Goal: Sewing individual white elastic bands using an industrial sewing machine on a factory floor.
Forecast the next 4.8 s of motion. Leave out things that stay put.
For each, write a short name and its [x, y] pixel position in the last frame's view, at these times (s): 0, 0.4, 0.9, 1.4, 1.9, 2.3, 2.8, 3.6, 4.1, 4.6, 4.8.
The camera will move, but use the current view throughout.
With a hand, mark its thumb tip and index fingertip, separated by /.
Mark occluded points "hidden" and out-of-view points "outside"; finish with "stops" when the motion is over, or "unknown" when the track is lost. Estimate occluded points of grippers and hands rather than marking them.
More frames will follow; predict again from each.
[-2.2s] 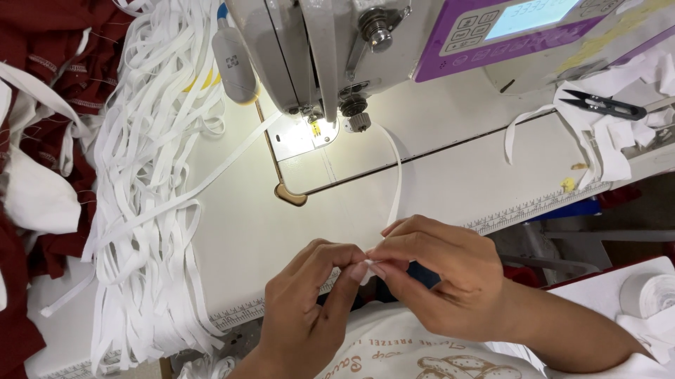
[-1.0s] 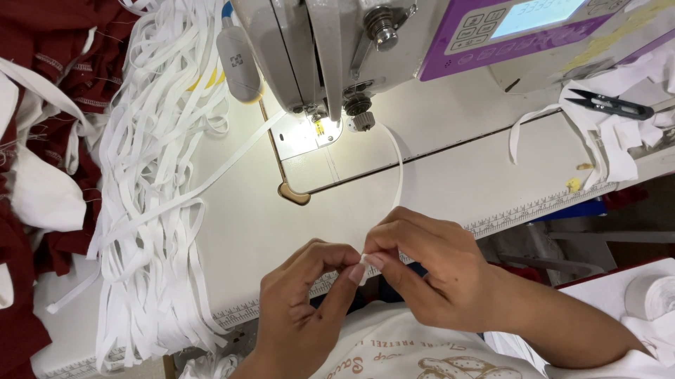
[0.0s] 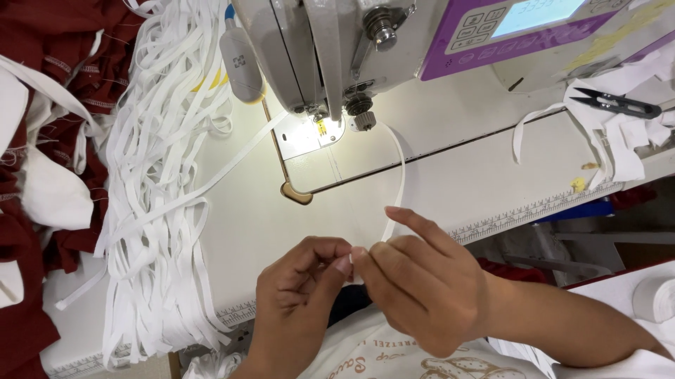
white elastic band: [403, 176] [406, 174] [408, 176] [404, 178] [402, 178] [399, 159] [445, 117] [436, 133] [227, 153] stops
left hand: [346, 259]/[355, 261] [339, 262]/[343, 261] [333, 264]/[337, 254] [324, 254]/[325, 264] [333, 262]/[335, 262] [316, 208]/[319, 209] [309, 145]/[300, 153] [302, 159]/[307, 152] [289, 170]/[308, 161] [308, 161]/[299, 180] [294, 172]/[300, 174]
right hand: [370, 278]/[357, 258] [381, 270]/[348, 259] [352, 258]/[355, 268] [343, 264]/[341, 262] [345, 259]/[348, 266] [367, 212]/[364, 219] [350, 161]/[338, 150] [347, 162]/[328, 151] [358, 153]/[367, 146] [362, 153]/[377, 149] [359, 153]/[375, 149]

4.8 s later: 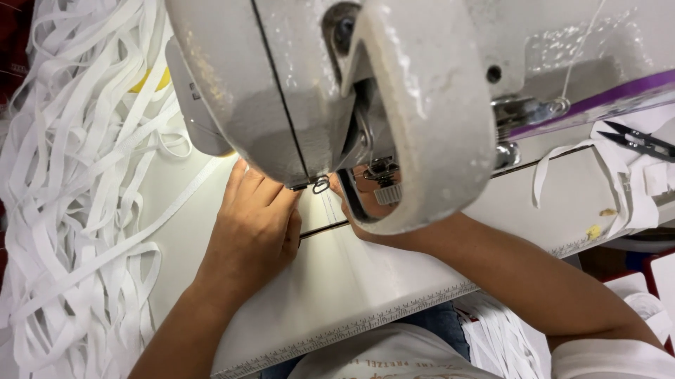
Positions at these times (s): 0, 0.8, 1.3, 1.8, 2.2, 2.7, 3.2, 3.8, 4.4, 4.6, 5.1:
white elastic band: [192, 187] [189, 187] [191, 188] [190, 188] [449, 165] [469, 146] [464, 147] [426, 170] [430, 186] [420, 175] [423, 139]
left hand: [283, 205]/[291, 209] [292, 202]/[304, 191] [296, 192]/[292, 224] [290, 194]/[302, 201] [295, 186]/[304, 198] [288, 188]/[308, 185] [305, 173]/[298, 184] [312, 202]/[312, 200] [338, 259]/[338, 243] [324, 240]/[329, 220] [235, 172]/[231, 161]
right hand: [363, 182]/[384, 181] [359, 190]/[339, 174] [366, 192]/[354, 179] [363, 187]/[358, 182] [375, 186]/[371, 189] [350, 190]/[331, 156] [351, 220]/[321, 204] [347, 239]/[325, 226] [358, 242]/[360, 255] [379, 221]/[374, 236] [334, 172]/[334, 156]

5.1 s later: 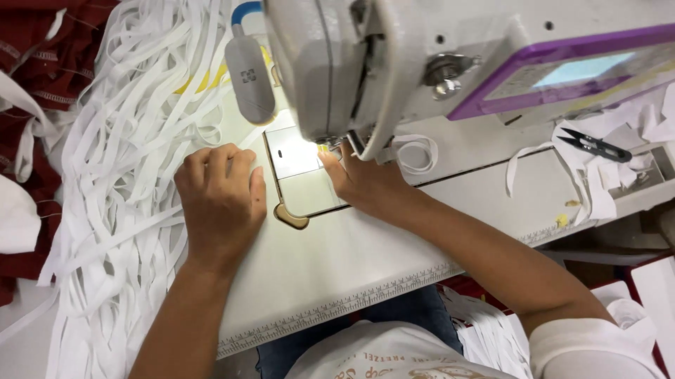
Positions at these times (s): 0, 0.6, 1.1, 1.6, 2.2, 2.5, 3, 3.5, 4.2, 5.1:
white elastic band: [413, 147] [251, 144] [276, 181] [297, 204] [291, 253] [297, 237] [294, 229] [299, 225] [302, 227] [311, 202]
left hand: [254, 171]/[252, 161] [230, 175]/[220, 170] [262, 199]/[263, 198] [48, 333]/[69, 307] [273, 213]/[280, 192] [275, 177]/[282, 164] [279, 188]/[285, 175] [280, 195]/[285, 182] [285, 187]/[283, 196] [315, 212]/[310, 201]
right hand: [338, 175]/[338, 162] [343, 156]/[356, 144] [295, 201]/[261, 166] [347, 184]/[349, 193] [279, 218]/[298, 225] [307, 183]/[309, 189] [298, 189]/[304, 197] [305, 186]/[310, 193] [304, 186]/[306, 194] [317, 185]/[317, 194]

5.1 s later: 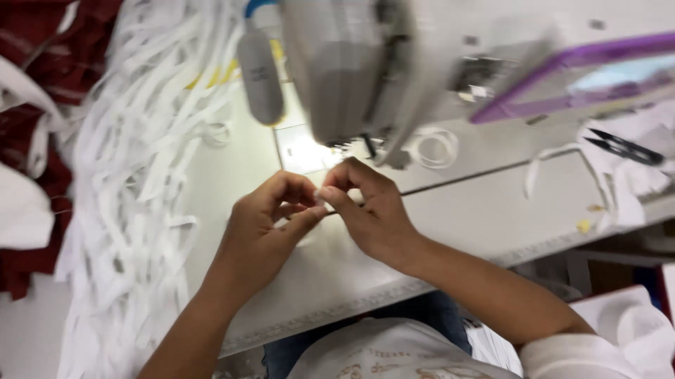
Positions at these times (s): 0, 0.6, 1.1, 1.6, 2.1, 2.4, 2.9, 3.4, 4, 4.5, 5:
white elastic band: [320, 200] [337, 185] [334, 175] [325, 176] [302, 190] [301, 190] [301, 190] [300, 187] [306, 182] [302, 183] [283, 190]
black thread snips: [625, 147] [611, 141] [634, 140] [341, 204] [300, 173] [299, 172] [299, 172] [304, 172] [316, 171] [315, 171] [308, 175]
left hand: [323, 210]/[318, 198] [314, 194]/[309, 208] [292, 182]/[295, 192] [284, 178]/[295, 185] [278, 173]/[291, 176] [279, 173]/[290, 176] [281, 173]/[292, 176] [285, 177]/[292, 179] [295, 181]/[304, 185] [288, 181]/[291, 166] [277, 172]/[283, 168]
right hand: [325, 183]/[325, 192] [626, 151]/[618, 133] [651, 148]/[649, 131] [355, 205]/[352, 197] [316, 174]/[313, 179] [314, 179]/[311, 179] [317, 178]/[312, 180] [318, 178]/[315, 178] [316, 177]/[314, 182] [315, 177]/[312, 179] [311, 185]/[306, 171]

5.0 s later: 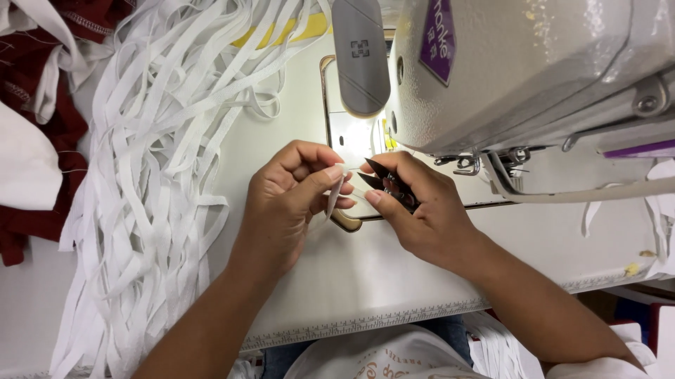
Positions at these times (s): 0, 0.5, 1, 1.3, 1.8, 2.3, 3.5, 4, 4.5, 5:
white elastic band: [337, 189] [339, 192] [355, 178] [360, 173] [341, 189] [357, 184] [335, 193] [358, 176] [352, 172] [350, 174]
left hand: [337, 168]/[340, 163] [340, 174]/[342, 166] [344, 174]/[348, 164] [351, 180]/[354, 170] [342, 172]/[339, 163] [347, 173]/[348, 168] [340, 173]/[338, 163] [348, 177]/[352, 169] [344, 169]/[340, 162] [346, 171]/[340, 164]
right hand: [371, 189]/[365, 170] [369, 193]/[364, 181] [369, 193]/[369, 179] [370, 190]/[369, 180] [368, 197]/[374, 184] [370, 187]/[382, 178] [369, 188]/[378, 175] [371, 185]/[380, 175] [376, 191]/[381, 185] [374, 191]/[381, 178]

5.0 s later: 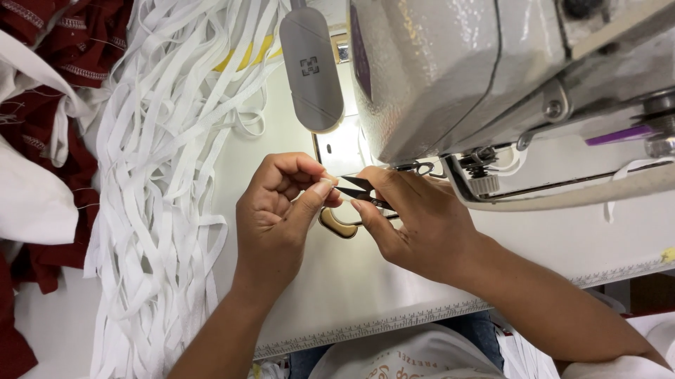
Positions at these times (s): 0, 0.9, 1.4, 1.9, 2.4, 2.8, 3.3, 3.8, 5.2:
white elastic band: [331, 185] [333, 204] [332, 225] [334, 197] [324, 203] [322, 208] [274, 180] [326, 217] [330, 199]
black thread snips: [368, 192] [371, 188] [389, 210] [381, 197] [384, 194] [377, 198] [362, 216] [367, 210] [387, 205]
left hand: [326, 183]/[320, 176] [334, 190]/[334, 176] [341, 209]/[338, 189] [337, 200]/[341, 200] [343, 203]/[346, 206] [346, 207]/[350, 209] [345, 215]/[351, 218] [353, 216]/[352, 220] [337, 195]/[334, 193]
right hand: [360, 198]/[366, 184] [361, 202]/[366, 197] [356, 207]/[355, 209] [362, 212]/[362, 190] [372, 214]/[372, 183] [373, 208]/[375, 190] [370, 207]/[380, 208] [370, 211]/[368, 196] [374, 215]/[383, 190]

